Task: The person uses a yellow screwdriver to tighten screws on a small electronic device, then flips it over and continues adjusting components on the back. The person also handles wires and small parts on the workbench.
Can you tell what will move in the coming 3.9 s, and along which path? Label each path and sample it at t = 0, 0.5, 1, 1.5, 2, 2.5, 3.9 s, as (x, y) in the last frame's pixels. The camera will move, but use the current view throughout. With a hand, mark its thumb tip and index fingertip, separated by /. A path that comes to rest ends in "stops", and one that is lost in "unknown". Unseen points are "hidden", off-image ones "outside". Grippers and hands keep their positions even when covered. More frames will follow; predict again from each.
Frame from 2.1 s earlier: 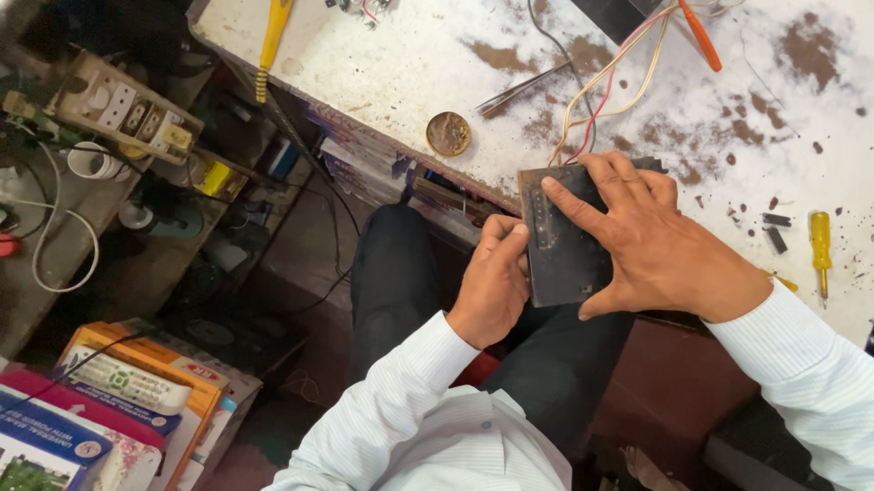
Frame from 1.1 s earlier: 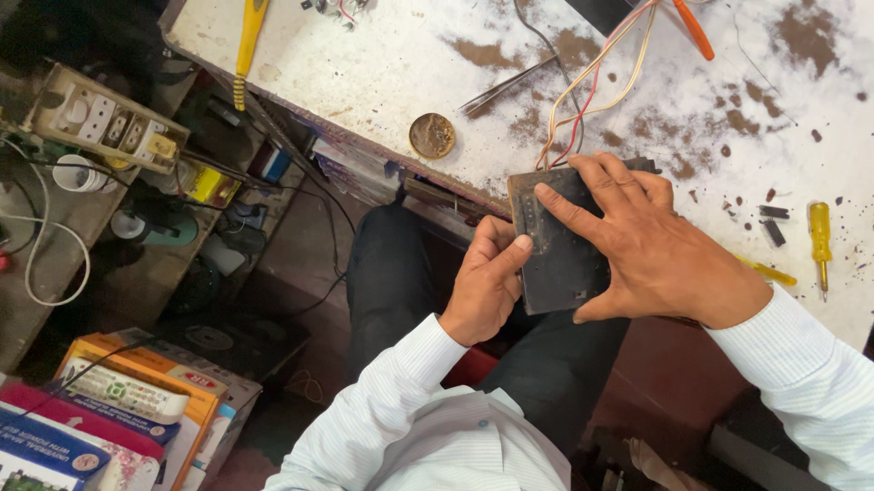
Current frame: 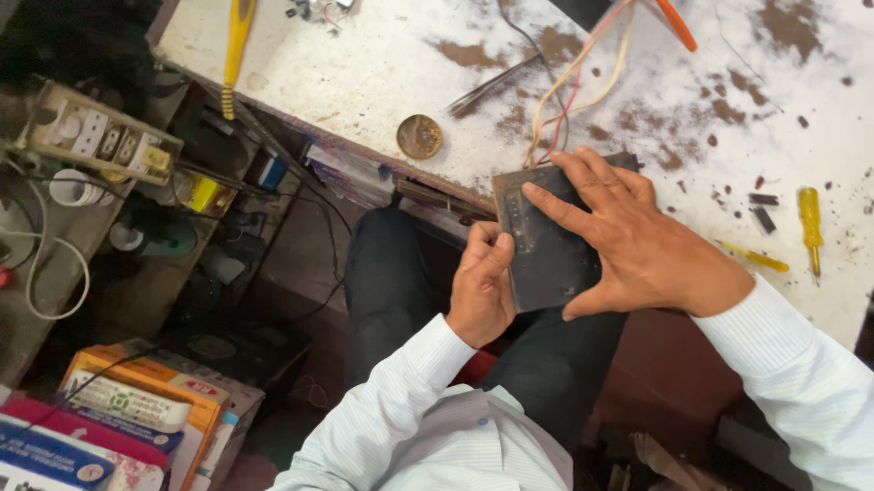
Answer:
black metal electronic device with wires: (563, 237) (570, 233) (561, 230) (564, 230) (560, 230) (570, 229) (580, 217)
right hand: (567, 320)/(522, 185) (757, 237)/(761, 228) (757, 209)/(759, 201) (722, 196)/(727, 190) (758, 190)/(761, 186) (718, 186)/(722, 185) (528, 257)/(519, 226)

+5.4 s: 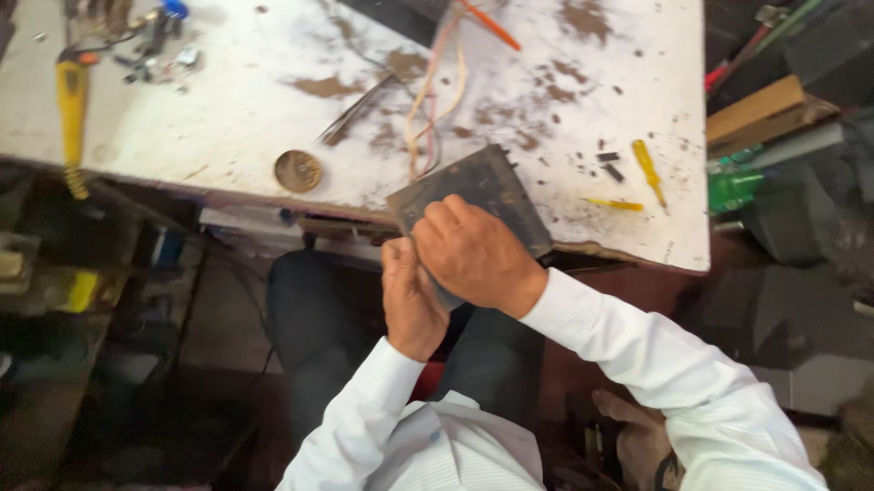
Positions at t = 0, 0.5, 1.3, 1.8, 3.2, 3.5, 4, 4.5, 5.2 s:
black metal electronic device with wires: (475, 207) (464, 226) (465, 223) (470, 222) (462, 209) (464, 205) stops
larger translucent yellow screwdriver: (647, 168) (647, 168) (647, 168) (647, 168) (486, 218) (463, 218) (440, 232) (438, 227) (433, 222)
small thin yellow screwdriver: (617, 205) (609, 202) (620, 188) (601, 199) (593, 189) stops
left hand: (400, 244)/(412, 246) (408, 230)/(411, 247) (403, 225)/(407, 243) (408, 241)/(414, 243) (440, 239)/(417, 236) stops
right hand: (427, 248)/(438, 249) (615, 207)/(618, 189) (634, 194)/(642, 184) (616, 189)/(622, 183) (481, 223)/(510, 191) (457, 226)/(474, 197) (442, 240)/(452, 219) (431, 221)/(454, 223) (431, 227)/(451, 228)

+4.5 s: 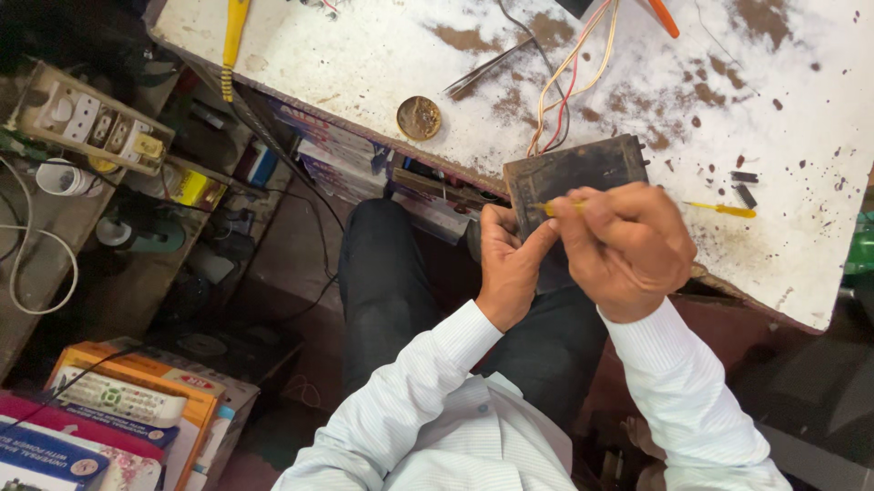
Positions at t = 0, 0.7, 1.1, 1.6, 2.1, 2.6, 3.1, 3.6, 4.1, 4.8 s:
black metal electronic device with wires: (580, 191) (579, 188) (579, 187) (577, 185) (635, 114) (707, 142) (706, 141) (702, 139) (682, 146) (649, 109)
larger translucent yellow screwdriver: (563, 207) (558, 201) (559, 201) (566, 198) (710, 236) (662, 209) (654, 243) (635, 227) (633, 259) (627, 208)
left hand: (552, 222)/(526, 219) (555, 220)/(526, 215) (556, 218)/(526, 214) (561, 218)/(527, 208) (612, 183)/(584, 92) (647, 174)/(699, 101) (644, 178)/(701, 107) (637, 186)/(685, 116) (626, 205)/(666, 138) (612, 164)/(609, 96)
right hand: (561, 199)/(590, 206) (560, 205)/(586, 210) (563, 200)/(591, 205) (573, 187)/(600, 197) (683, 232)/(719, 216) (660, 230)/(686, 198) (663, 241)/(641, 226) (647, 242)/(637, 226) (635, 249)/(622, 239) (655, 219)/(639, 214)

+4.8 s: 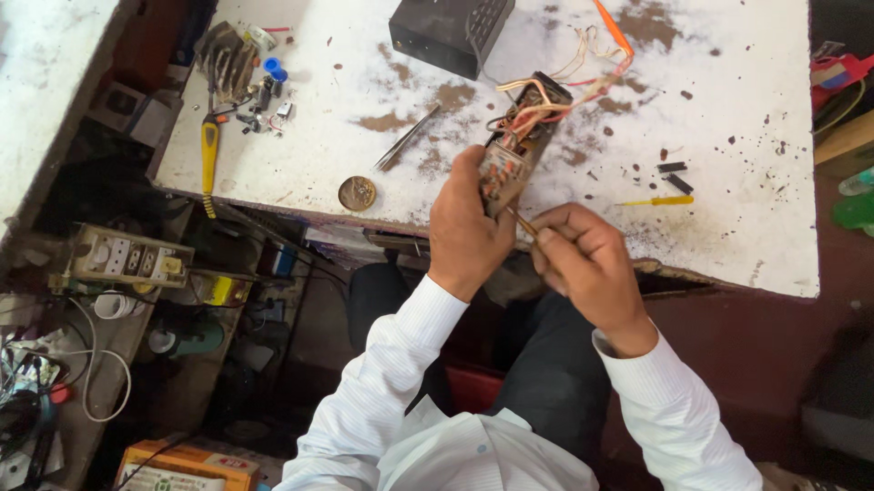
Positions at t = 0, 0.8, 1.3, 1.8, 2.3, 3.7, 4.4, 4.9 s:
black metal electronic device with wires: (519, 150) (511, 133) (512, 135) (476, 158) (484, 168) (490, 162) stops
larger translucent yellow screwdriver: (531, 230) (547, 206) (547, 221) (635, 177) (511, 245) (527, 242) (545, 239) (529, 246)
left hand: (509, 198)/(480, 149) (500, 201)/(466, 139) (516, 205)/(481, 145) (462, 182)/(435, 158) (440, 192)/(437, 176) (429, 196)/(449, 175) (450, 197)/(457, 177) (456, 198)/(459, 179)
right hand: (549, 235)/(537, 234) (506, 192)/(512, 189) (522, 193)/(532, 185) (610, 174)/(623, 177) (481, 231)/(488, 200) (498, 224)/(510, 204) (508, 218)/(520, 203) (501, 227)/(512, 212)

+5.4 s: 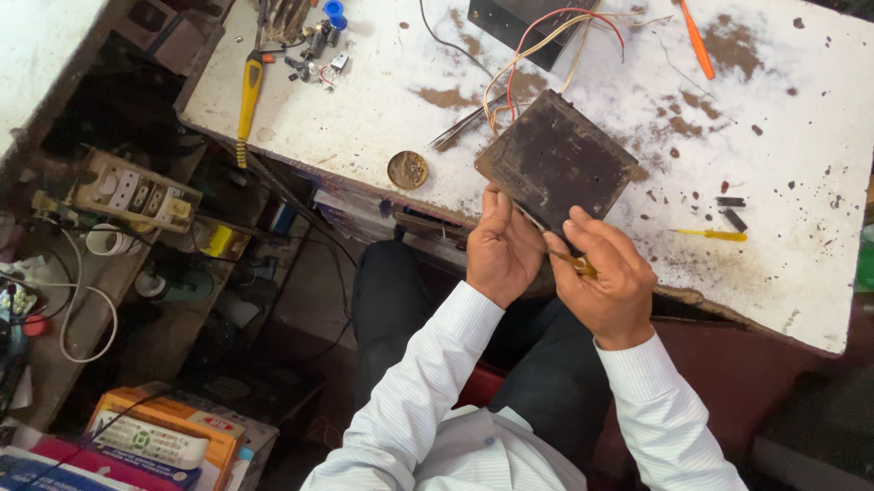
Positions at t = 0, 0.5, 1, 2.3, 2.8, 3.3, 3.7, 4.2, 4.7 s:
black metal electronic device with wires: (556, 164) (566, 161) (562, 152) (573, 156) (577, 146) stops
larger translucent yellow screwdriver: (580, 265) (600, 243) (567, 211) (525, 232) (524, 221) (524, 211) (529, 208) (525, 210) (520, 207)
left hand: (501, 192)/(512, 165) (483, 185)/(529, 161) (514, 196)/(519, 157) (507, 190)/(544, 201) (512, 188)/(547, 193) (514, 180)/(550, 179) (506, 174)/(536, 160) (498, 176)/(536, 152) (506, 192)/(527, 154)
right hand: (554, 234)/(571, 223) (567, 223)/(585, 218) (555, 207)/(563, 197) (553, 248)/(522, 205) (555, 245)/(527, 203) (563, 231)/(530, 194) (570, 223)/(534, 190) (569, 223)/(535, 193) (550, 209)/(539, 196)

